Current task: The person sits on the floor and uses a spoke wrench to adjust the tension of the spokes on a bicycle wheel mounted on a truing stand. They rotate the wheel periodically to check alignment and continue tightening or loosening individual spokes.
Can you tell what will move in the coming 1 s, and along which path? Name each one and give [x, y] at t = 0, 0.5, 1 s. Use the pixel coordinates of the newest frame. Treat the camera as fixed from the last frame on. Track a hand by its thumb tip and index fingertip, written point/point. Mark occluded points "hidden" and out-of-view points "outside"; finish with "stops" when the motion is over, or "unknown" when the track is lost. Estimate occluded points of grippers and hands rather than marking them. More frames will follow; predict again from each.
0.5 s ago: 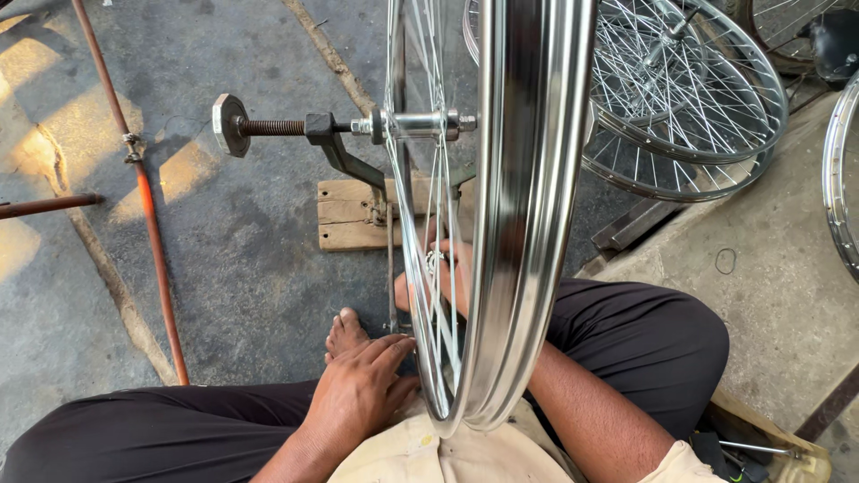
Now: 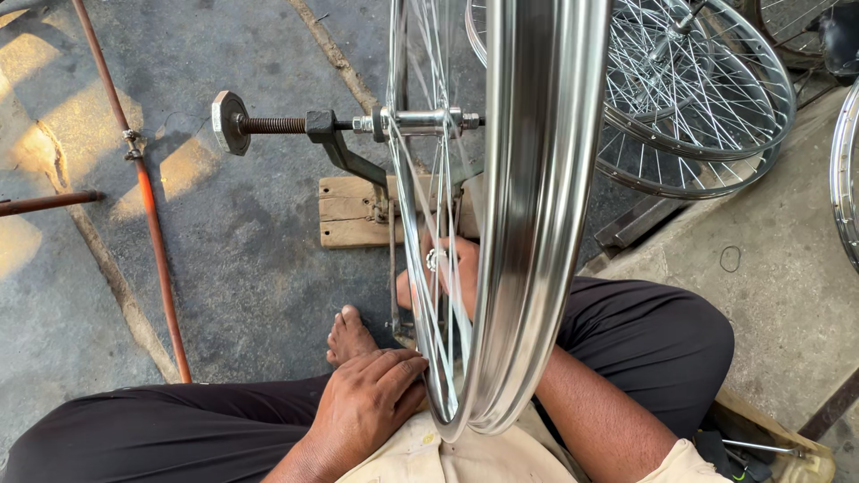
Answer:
left hand: [425, 391]/[420, 364] [425, 393]/[422, 366] [443, 437]/[423, 395]

